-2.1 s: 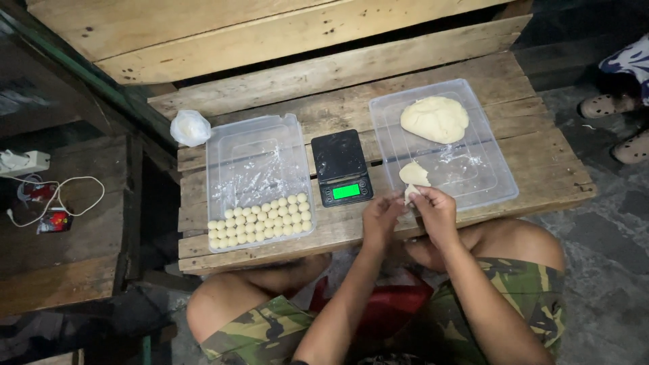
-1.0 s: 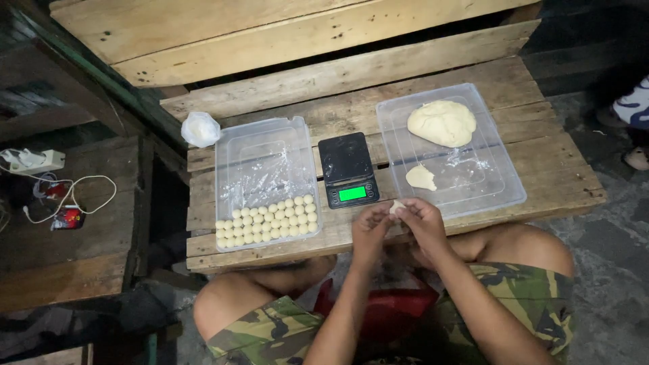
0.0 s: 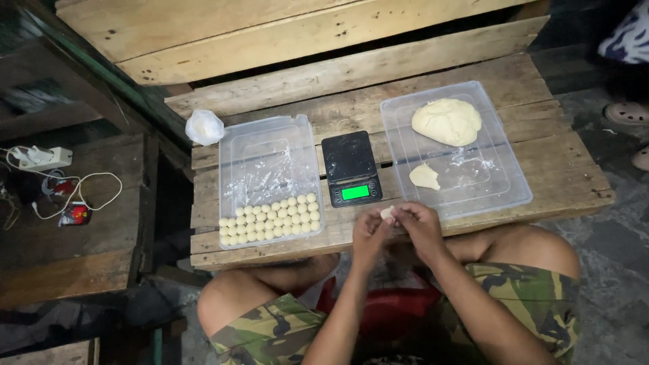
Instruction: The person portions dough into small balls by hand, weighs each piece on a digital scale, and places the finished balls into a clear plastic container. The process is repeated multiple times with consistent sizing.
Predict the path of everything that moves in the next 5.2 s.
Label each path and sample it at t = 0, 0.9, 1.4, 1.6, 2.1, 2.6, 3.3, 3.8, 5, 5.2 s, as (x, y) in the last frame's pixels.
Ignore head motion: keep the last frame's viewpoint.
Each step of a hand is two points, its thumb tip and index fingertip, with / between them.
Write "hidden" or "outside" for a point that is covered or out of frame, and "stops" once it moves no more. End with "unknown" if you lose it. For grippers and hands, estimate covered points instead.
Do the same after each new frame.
small dough portion: (387, 214) (351, 154) stops
left hand: (393, 218)/(386, 210) (354, 163)/(353, 156) (404, 297)/(409, 296) (418, 295)/(420, 291) (408, 261)/(409, 256) (426, 212)/(430, 183) (392, 282)/(395, 277) (390, 281)/(396, 268) (394, 295)/(390, 287) (396, 297)/(390, 286)
right hand: (392, 209)/(390, 209) (437, 189)/(439, 179) (433, 190)/(437, 182) (434, 188)/(438, 185) (439, 186)/(437, 188) (468, 176)/(460, 178) (354, 151)/(355, 160) (349, 153)/(354, 161) (427, 190)/(435, 184) (423, 183)/(432, 172)

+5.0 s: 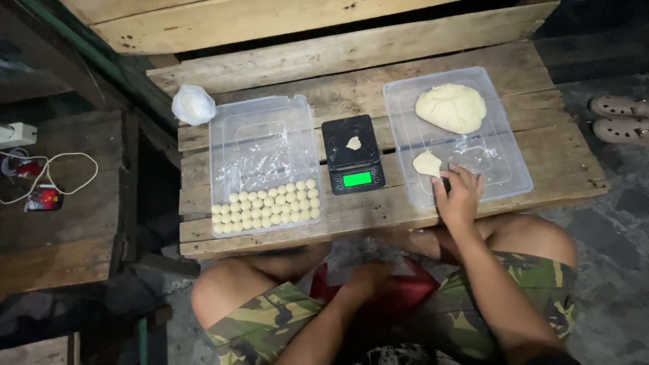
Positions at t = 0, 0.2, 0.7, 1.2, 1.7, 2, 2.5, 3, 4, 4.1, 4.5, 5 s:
left hand: (396, 283)/(391, 274) (398, 285)/(391, 274) (395, 282)/(393, 271) (400, 269)/(400, 272) (389, 239)/(391, 243) (381, 238)/(380, 250) (374, 230)/(378, 236) (384, 238)/(384, 244) (397, 246)/(396, 244) (405, 259)/(400, 256) (399, 265)/(394, 256) (394, 267)/(391, 259)
right hand: (434, 178)/(442, 172) (432, 170)/(441, 159) (361, 141)/(350, 136) (369, 140)/(369, 141) (391, 240)/(384, 234) (381, 237)/(378, 238) (383, 159)/(379, 160) (360, 130)/(370, 132) (432, 176)/(432, 175) (434, 166)/(436, 165) (430, 166)/(434, 168) (435, 171)/(444, 162)

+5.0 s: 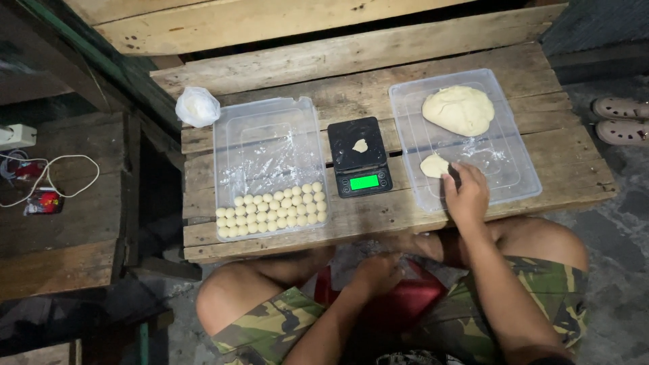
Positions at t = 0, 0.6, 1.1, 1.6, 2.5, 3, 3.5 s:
left hand: (403, 272)/(399, 264) (402, 277)/(398, 262) (396, 278)/(393, 272) (398, 276)/(392, 271) (400, 278)/(398, 271) (399, 275)/(393, 277) (403, 270)/(401, 259)
right hand: (444, 175)/(452, 166) (443, 179)/(449, 176) (458, 175)/(456, 175) (399, 150)/(396, 152) (430, 162)/(432, 162) (376, 156)/(381, 136) (365, 144)/(369, 135)

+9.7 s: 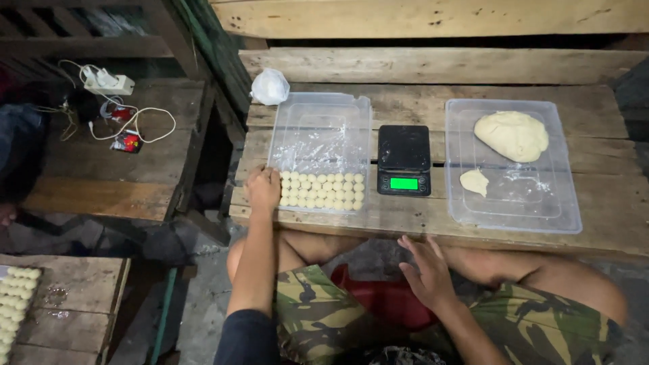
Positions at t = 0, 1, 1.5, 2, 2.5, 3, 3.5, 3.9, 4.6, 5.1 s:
small dough portion: hidden hidden hidden hidden hidden (495, 193) (422, 208) (400, 201) (404, 157) (402, 158)
left hand: (275, 171)/(274, 172) (351, 203)/(348, 193) (471, 250)/(476, 220) (465, 213)/(480, 185) (469, 214)/(482, 186) (470, 216)/(480, 187) (419, 221)/(418, 206) (402, 202)/(404, 204) (398, 156)/(402, 148) (417, 278)/(415, 278)
right hand: (402, 264)/(403, 238) (461, 220)/(473, 208) (479, 193)/(485, 183) (480, 192)/(491, 182) (482, 195)/(483, 195) (510, 195)/(503, 189) (438, 212)/(427, 206) (434, 221)/(469, 188) (458, 210)/(487, 189) (477, 204)/(488, 191)

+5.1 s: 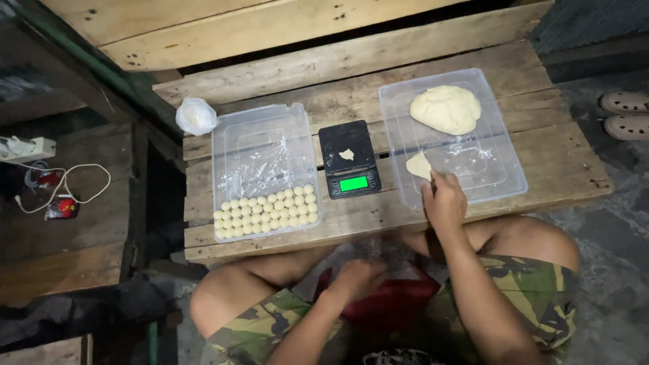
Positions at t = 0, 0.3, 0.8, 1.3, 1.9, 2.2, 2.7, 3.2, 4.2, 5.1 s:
tiny pinch of dough: hidden hidden hidden (434, 182) (376, 158) hidden hidden hidden hidden hidden
left hand: (384, 273)/(383, 273) (381, 268)/(378, 269) (427, 218)/(433, 194) (427, 205)/(430, 178) (423, 255)/(433, 244) (401, 291)/(402, 288) (392, 280)/(399, 277) (387, 278)/(383, 277) (406, 277)/(416, 254) (430, 211)/(435, 184)
right hand: (424, 184)/(432, 169) (424, 180)/(431, 173) (426, 181)/(435, 172) (434, 181)/(437, 181) (381, 155)/(377, 158) (348, 151)/(349, 157) (384, 150)/(380, 143) (423, 181)/(430, 173) (428, 180)/(431, 176) (428, 163)/(421, 164)

